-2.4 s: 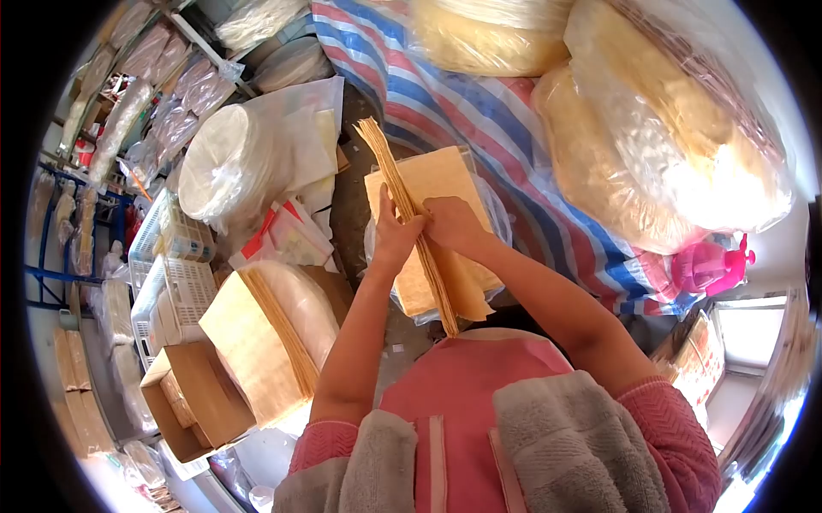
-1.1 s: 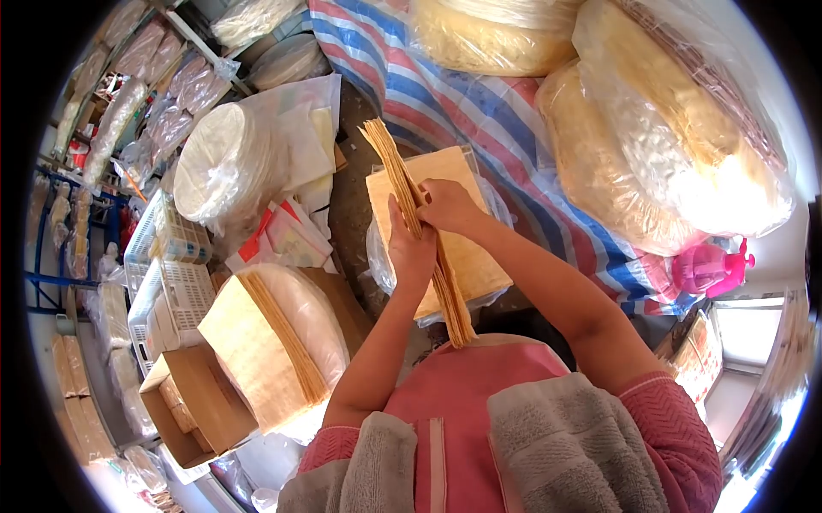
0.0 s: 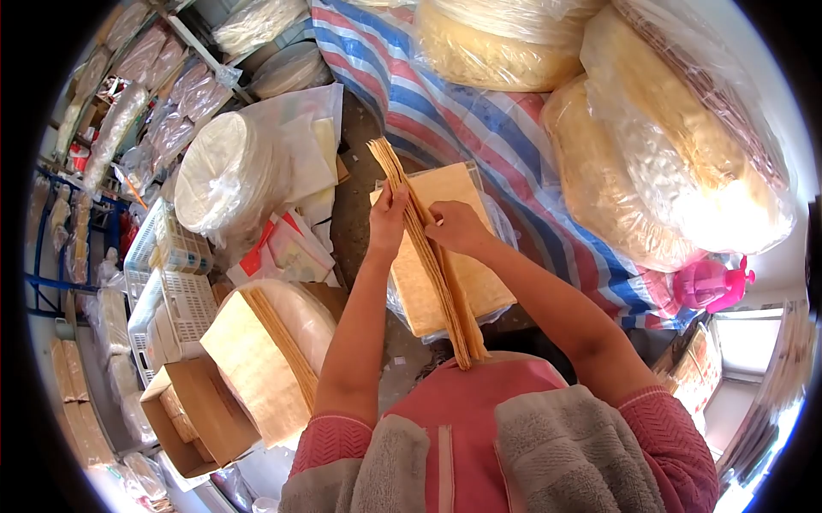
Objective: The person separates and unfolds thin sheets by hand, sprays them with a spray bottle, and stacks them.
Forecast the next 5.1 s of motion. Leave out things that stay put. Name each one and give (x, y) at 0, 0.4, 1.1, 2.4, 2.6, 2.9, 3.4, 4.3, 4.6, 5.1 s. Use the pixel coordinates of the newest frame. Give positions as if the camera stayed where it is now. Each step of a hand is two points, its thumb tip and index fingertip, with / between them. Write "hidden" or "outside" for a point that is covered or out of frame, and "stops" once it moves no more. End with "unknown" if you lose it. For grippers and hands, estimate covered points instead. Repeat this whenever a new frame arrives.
bundle of thin tan sheets: (429, 251) (423, 249) (421, 250) (427, 256) (427, 257) (425, 238) (424, 245) (410, 255) (410, 246) (427, 244)
thin tan sheet: hidden hidden hidden hidden hidden hidden hidden hidden (450, 211) (508, 187)
left hand: (404, 188)/(397, 179) (400, 185)/(399, 176) (398, 187)/(393, 175) (438, 275)/(408, 244) (439, 285)/(406, 253) (450, 261)/(416, 240) (392, 257)/(382, 247) (405, 270)/(389, 264) (404, 261)/(388, 255) (400, 258)/(384, 253)
right hand: (428, 224)/(431, 220) (396, 175)/(407, 182) (400, 172)/(408, 170) (442, 250)/(446, 249) (447, 256)/(451, 254) (438, 243)/(444, 238) (431, 277)/(434, 268) (448, 260)/(446, 230) (464, 247)/(466, 216) (522, 206)/(529, 204)

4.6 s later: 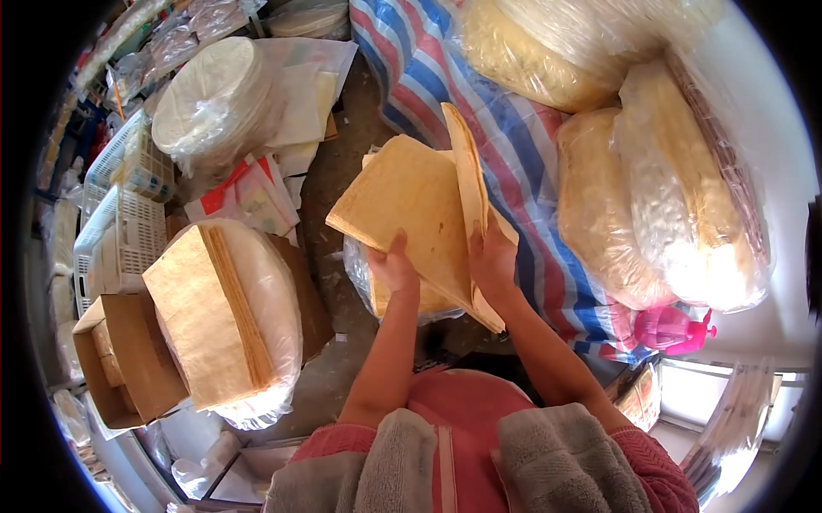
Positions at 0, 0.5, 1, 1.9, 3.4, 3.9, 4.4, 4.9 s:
bundle of thin tan sheets: (408, 218) (420, 224) (495, 237) stops
thin tan sheet: (473, 192) (533, 186) (530, 182) (476, 227) (564, 187) (518, 188) (427, 246) (423, 248)
thin tan sheet: hidden hidden hidden hidden (427, 234) (384, 195) stops
left hand: (400, 232)/(383, 222) (391, 229)/(374, 220) (414, 217)/(392, 185) (472, 252)/(459, 230) (392, 248)/(390, 220) (393, 279)/(387, 270) (391, 308)/(387, 301) (389, 319)/(387, 317)
right hand: (477, 233)/(487, 202) (543, 208)/(548, 209) (615, 184)/(611, 169) (479, 240)/(477, 212) (598, 187)/(593, 176) (587, 208)/(580, 194) (678, 355)/(680, 360) (704, 336)/(699, 328)

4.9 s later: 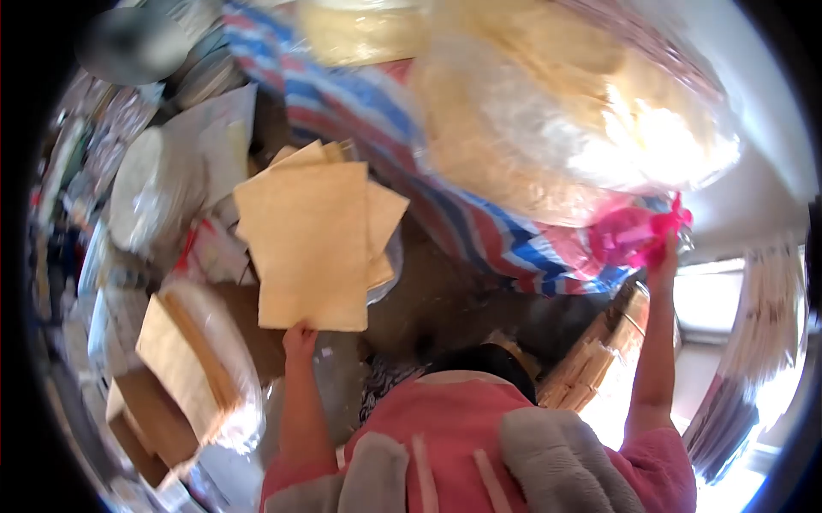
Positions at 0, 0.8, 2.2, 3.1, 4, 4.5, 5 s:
pink spray bottle: (635, 237) (423, 299) (423, 288) (350, 292) (370, 312) (396, 260) (373, 256)
thin tan sheet: (315, 246) (304, 256) (305, 264) (145, 370) (168, 380) (169, 365) (169, 365)
thin tan sheet: (249, 215) (249, 215) (249, 215) (249, 215) (249, 215) (280, 244) (238, 235)
left hand: (305, 321)/(303, 319) (313, 331)/(311, 324) (313, 341)/(291, 336) (185, 420)/(181, 415) (228, 380)/(208, 393) (270, 307)/(271, 308) (225, 303)/(221, 296)
right hand: (674, 230)/(662, 222) (420, 263)/(432, 282) (417, 267)/(440, 277) (352, 217)/(357, 254) (349, 280)/(372, 292) (386, 219)/(398, 243) (407, 215)/(410, 248)

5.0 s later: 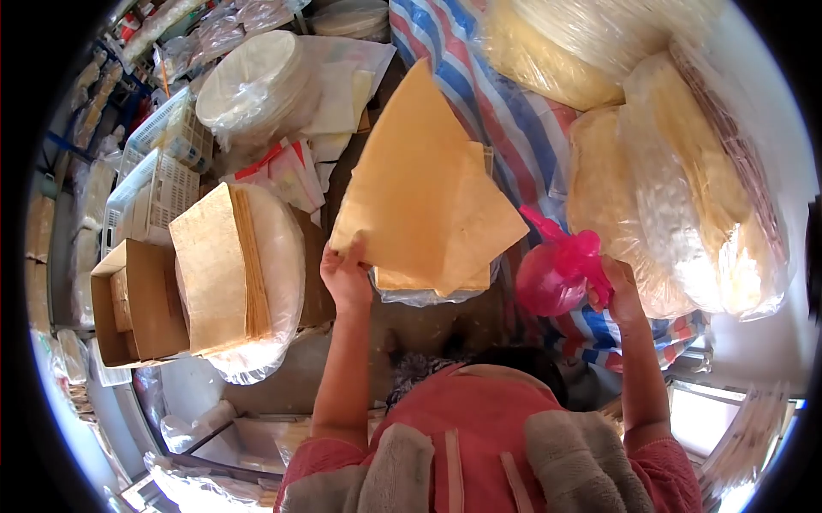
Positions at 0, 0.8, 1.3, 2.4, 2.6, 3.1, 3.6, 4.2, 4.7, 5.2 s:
pink spray bottle: (560, 272) (569, 307) (568, 319) (568, 322) (555, 311) (528, 285) (568, 262) (391, 304) (445, 324) (493, 322)
thin tan sheet: (405, 180) (433, 224) (435, 223) (444, 196) (449, 165) (386, 120) (359, 109) (208, 196) (210, 274) (205, 275)
left hand: (358, 238)/(353, 228) (440, 305)/(440, 283) (440, 303)/(442, 286) (442, 233)/(446, 221) (427, 189)/(431, 182) (333, 119)/(331, 110) (238, 132)/(244, 118) (141, 272)/(148, 269) (205, 338)/(205, 336) (297, 312)/(270, 307)
right hand: (606, 255)/(590, 279) (602, 286)/(587, 305) (594, 299)/(579, 317) (583, 310)/(573, 320) (563, 297)/(556, 308) (536, 271)/(531, 281) (651, 257)/(616, 280) (538, 266)/(476, 310) (510, 294)/(487, 315) (512, 289)/(510, 309)

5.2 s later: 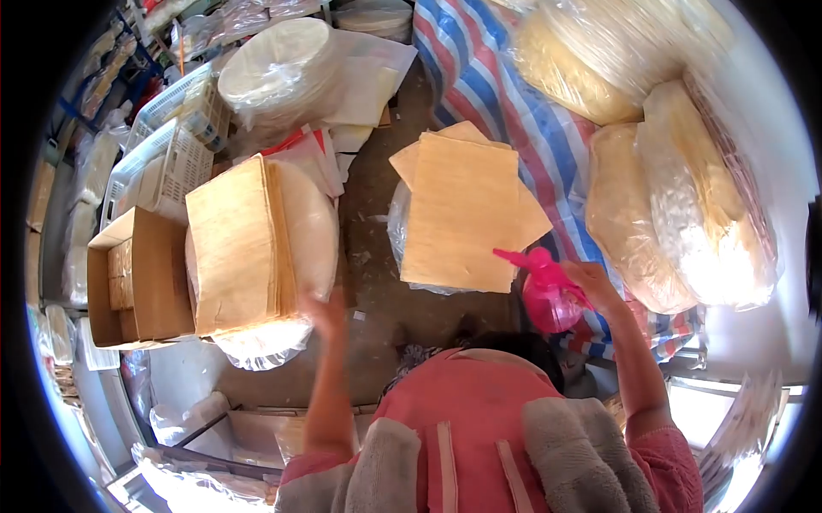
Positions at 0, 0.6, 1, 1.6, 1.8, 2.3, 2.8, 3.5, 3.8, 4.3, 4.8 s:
pink spray bottle: (550, 292) (588, 271) (574, 286) (568, 292) (573, 277) (599, 231) (582, 231) (593, 282) (653, 335) (697, 324) (699, 310)
bundle of thin tan sheets: (533, 221) (533, 221) (533, 221) (533, 221) (533, 221) (515, 177) (482, 185) (478, 190) (510, 191) (616, 179) (618, 134)
thin tan sheet: (461, 213) (437, 196) (223, 182) (235, 241) stops
left hand: (334, 290)/(305, 283) (412, 214)/(405, 204) (189, 280)/(184, 279) (209, 309)/(191, 330) (366, 285)/(370, 278) (457, 276)/(455, 280) (408, 260)/(396, 258) (408, 254)/(401, 256) (411, 246)/(406, 242) (471, 228)/(469, 212) (497, 198)/(490, 193)
right hand: (568, 262)/(563, 281) (613, 244)/(600, 264) (618, 254)/(601, 271) (609, 258)/(595, 279) (571, 256)/(573, 274) (616, 215)/(606, 235) (593, 234)/(585, 256) (618, 278)/(602, 293) (695, 341)/(676, 348) (720, 340)/(713, 332) (618, 287)/(607, 285)

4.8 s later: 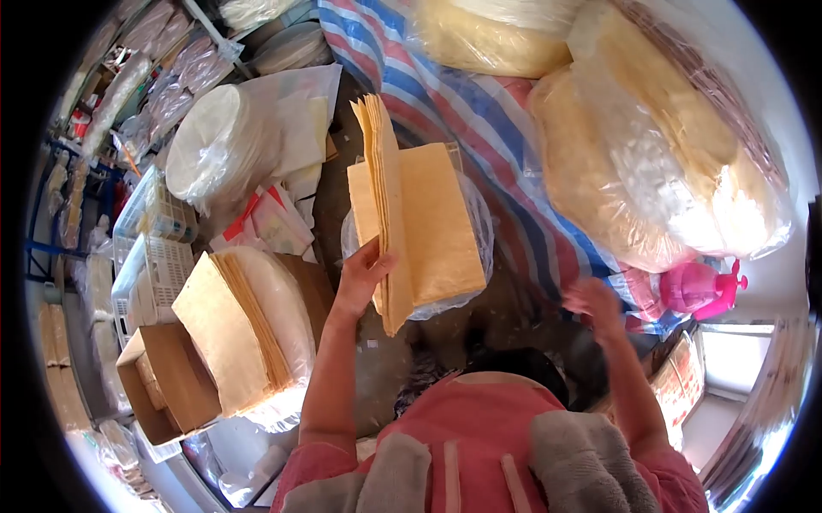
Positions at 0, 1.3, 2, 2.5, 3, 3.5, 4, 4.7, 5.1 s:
bundle of thin tan sheets: (384, 215) (401, 207) (397, 205) (400, 208) (394, 209) (379, 216) (377, 222) (389, 223) (384, 232)
left hand: (393, 251)/(394, 239) (412, 249)/(392, 213) (412, 233)/(376, 188) (420, 229)/(387, 198) (396, 174)/(396, 167) (394, 197)/(347, 148) (372, 199)/(340, 156) (391, 196)/(358, 154) (373, 196)/(340, 159)
right hand: (587, 286)/(575, 285) (415, 217)/(419, 203) (408, 210)/(418, 202) (416, 197)/(422, 204) (407, 200)/(408, 202) (398, 211)/(405, 214) (407, 223)/(404, 216) (404, 245)/(405, 243) (442, 240)/(444, 237)

